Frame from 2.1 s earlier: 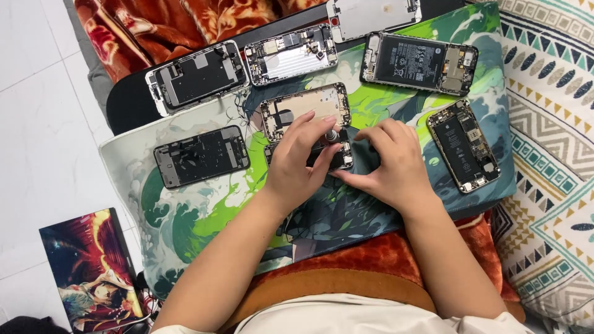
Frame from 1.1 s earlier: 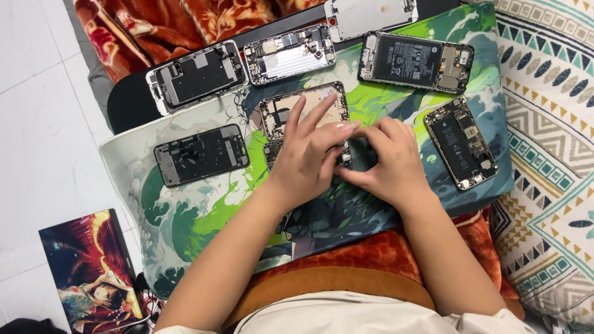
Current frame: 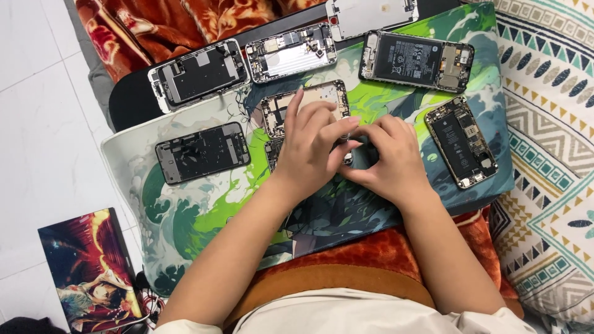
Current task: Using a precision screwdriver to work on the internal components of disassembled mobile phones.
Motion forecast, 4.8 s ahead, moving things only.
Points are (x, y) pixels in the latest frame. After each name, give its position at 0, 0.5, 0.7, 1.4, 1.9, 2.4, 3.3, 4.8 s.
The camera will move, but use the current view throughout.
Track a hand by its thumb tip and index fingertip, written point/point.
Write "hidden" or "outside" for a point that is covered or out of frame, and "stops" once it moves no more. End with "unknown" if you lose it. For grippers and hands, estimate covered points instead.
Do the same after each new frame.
silver precision screwdriver: (343, 135) (285, 107) (283, 102) (306, 121) (309, 120) (309, 120) (310, 119) (341, 150)
left hand: (356, 137)/(356, 118) (295, 114)/(266, 80) (294, 111)/(270, 78) (322, 133)/(283, 95) (324, 135)/(287, 96) (322, 133)/(286, 95) (325, 133)/(288, 94) (343, 159)/(352, 137)
right hand: (336, 163)/(355, 134) (335, 168)/(354, 137) (344, 152)/(358, 138) (342, 149)/(343, 143) (344, 149)/(345, 144) (345, 146)/(345, 143) (345, 146)/(344, 142) (331, 167)/(354, 140)

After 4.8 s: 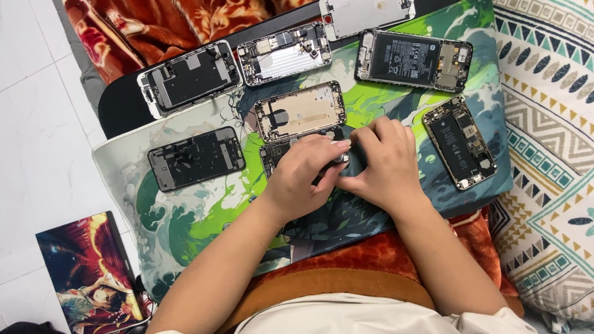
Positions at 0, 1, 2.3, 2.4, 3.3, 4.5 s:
silver precision screwdriver: (338, 153) hidden (283, 119) (293, 123) (309, 133) (275, 114)
left hand: (340, 161)/(348, 140) (359, 162)/(360, 155) (296, 128)/(259, 96) (308, 135)/(266, 98) (322, 145)/(286, 109) (287, 121)/(248, 90)
right hand: (329, 169)/(352, 141) (338, 158)/(355, 140) (338, 148)/(342, 143) (334, 148)/(334, 144) (336, 152)/(335, 146) (326, 169)/(345, 130)

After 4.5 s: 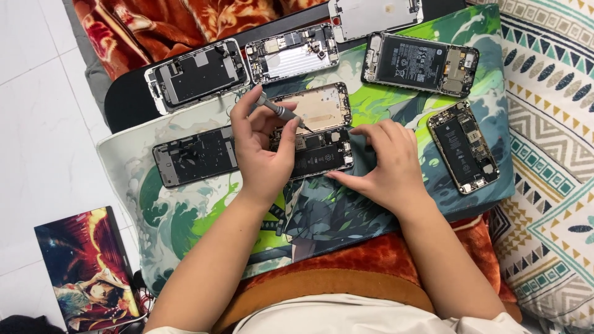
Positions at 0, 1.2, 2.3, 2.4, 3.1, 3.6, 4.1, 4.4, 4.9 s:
silver precision screwdriver: (283, 113) (344, 138) (360, 140) hidden hidden hidden (324, 104) (322, 104) (328, 114)
left hand: (294, 121)/(258, 89) (351, 143)/(351, 115) (367, 146)/(376, 132) (360, 147)/(377, 136) (369, 149)/(370, 132) (356, 147)/(369, 134) (331, 112)/(320, 82) (332, 113)/(312, 80) (338, 124)/(303, 82)
right hand: (332, 169)/(352, 131) (333, 171)/(354, 131) (338, 163)/(357, 130) (336, 166)/(357, 132) (343, 157)/(356, 130) (337, 161)/(355, 130) (327, 170)/(352, 132) (341, 151)/(353, 132) (354, 142)/(355, 138)

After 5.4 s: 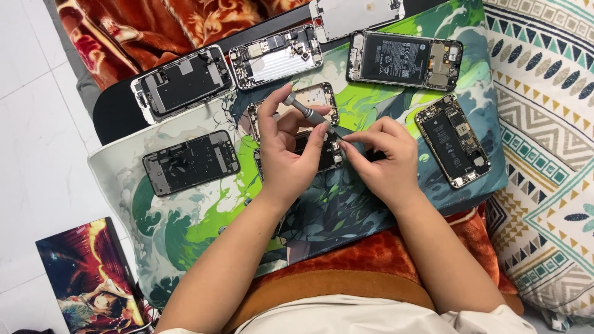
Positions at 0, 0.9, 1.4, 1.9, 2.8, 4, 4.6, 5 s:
silver precision screwdriver: (313, 116) (312, 118) (324, 124) hidden hidden (212, 138) (205, 126) (210, 125)
left hand: (325, 127)/(287, 87) (326, 129)/(295, 92) (331, 134)/(320, 101) (357, 139)/(359, 114) (365, 144)/(357, 119) (252, 131)/(215, 88) (221, 128)/(222, 95) (228, 128)/(229, 94)
right hand: (344, 141)/(345, 137) (333, 158)/(346, 134) (328, 169)/(345, 135) (327, 164)/(348, 132) (330, 158)/(347, 135) (322, 164)/(342, 133) stops

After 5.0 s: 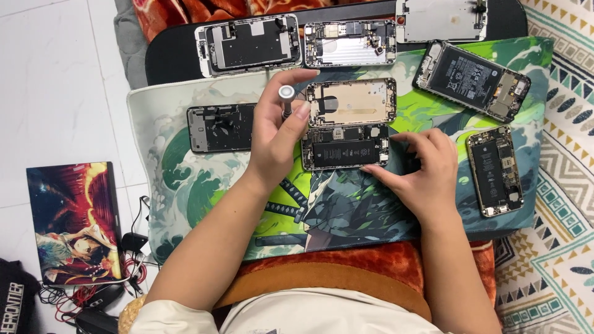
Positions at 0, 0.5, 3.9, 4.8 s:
silver precision screwdriver: (287, 98) (272, 75) hidden hidden
left hand: (305, 106)/(315, 73) (294, 86)/(295, 73) (578, 223)/outside (392, 159)/(388, 120)
right hand: (367, 165)/(396, 138) (369, 169)/(398, 141) (545, 228)/(562, 228) (408, 198)/(440, 198)

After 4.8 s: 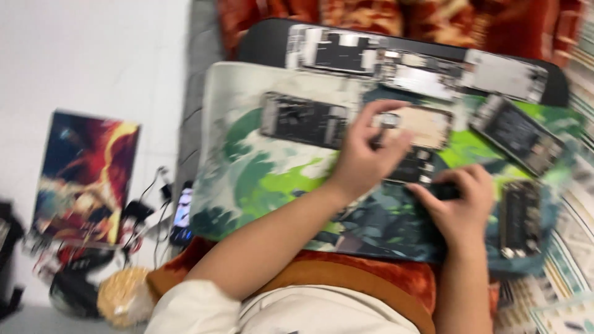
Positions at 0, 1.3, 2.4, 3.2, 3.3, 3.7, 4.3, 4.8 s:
silver precision screwdriver: hidden (319, 130) (309, 137) (308, 150) (312, 148) (312, 149) (314, 147) (317, 155)
left hand: (408, 141)/(405, 107) (323, 140)/(334, 112) (324, 145)/(334, 115) (331, 149)/(330, 172) (330, 150)/(328, 172) (328, 162)/(314, 173) (328, 157)/(313, 171) (342, 148)/(315, 176)
right hand: (411, 187)/(440, 186) (370, 173)/(393, 169) stops

